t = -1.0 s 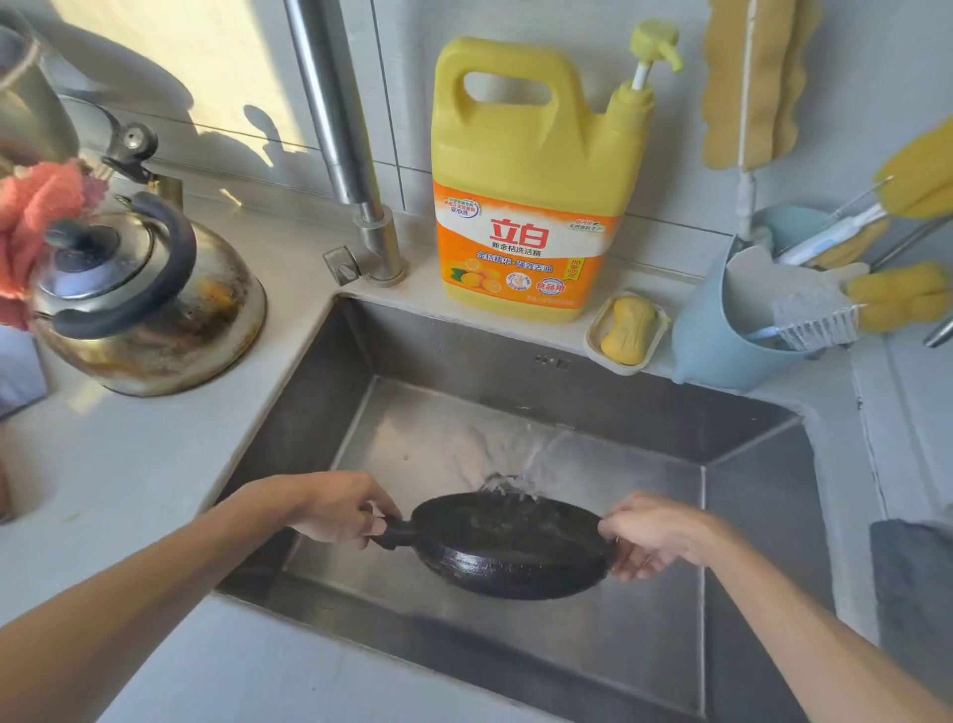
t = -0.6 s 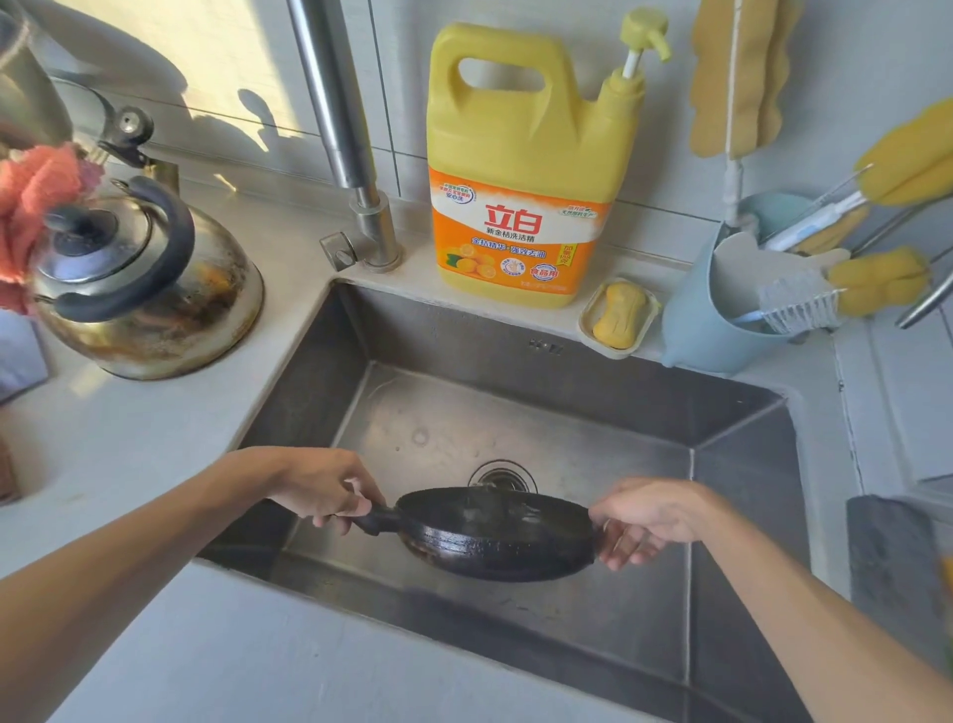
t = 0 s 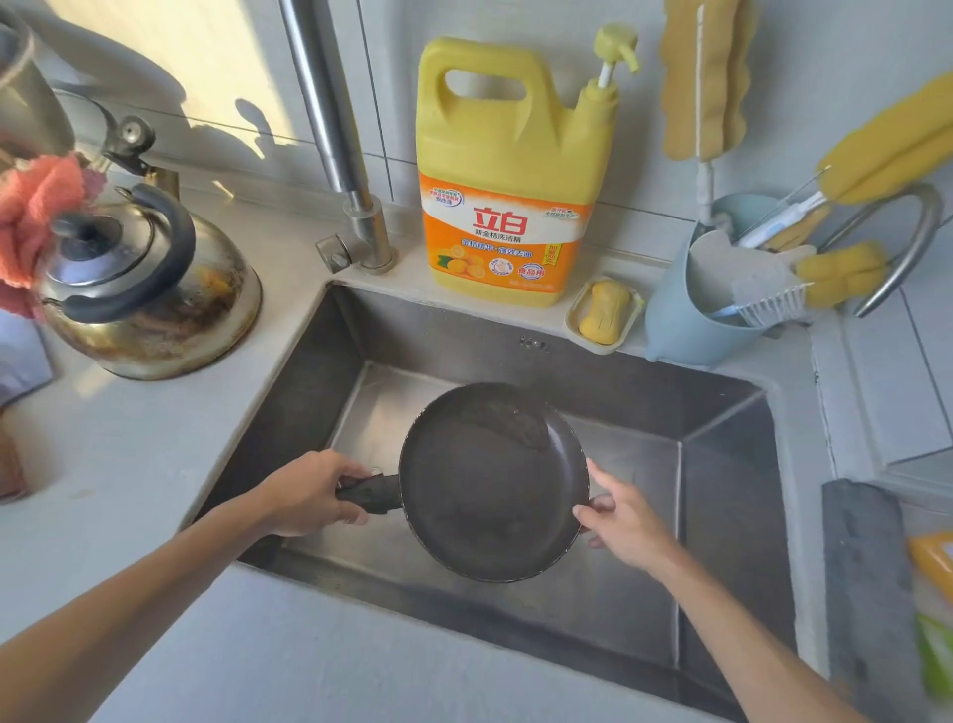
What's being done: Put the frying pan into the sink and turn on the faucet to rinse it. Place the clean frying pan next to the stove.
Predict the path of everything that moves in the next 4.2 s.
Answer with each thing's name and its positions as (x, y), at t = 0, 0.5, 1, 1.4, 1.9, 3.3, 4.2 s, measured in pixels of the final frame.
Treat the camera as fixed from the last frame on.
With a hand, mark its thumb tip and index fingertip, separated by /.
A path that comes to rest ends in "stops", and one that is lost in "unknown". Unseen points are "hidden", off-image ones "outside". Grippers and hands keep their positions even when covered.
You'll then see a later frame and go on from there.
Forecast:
black frying pan: (493, 482) (521, 456) (648, 267) (747, 182) outside hidden hidden
left hand: (367, 517)/(375, 496) (341, 504)/(358, 465) (355, 381)/(341, 308) (351, 330)/(333, 239) (546, 458)/(585, 409) unknown
right hand: (578, 508)/(592, 455) (639, 495)/(668, 420) (841, 368)/outside outside outside unknown

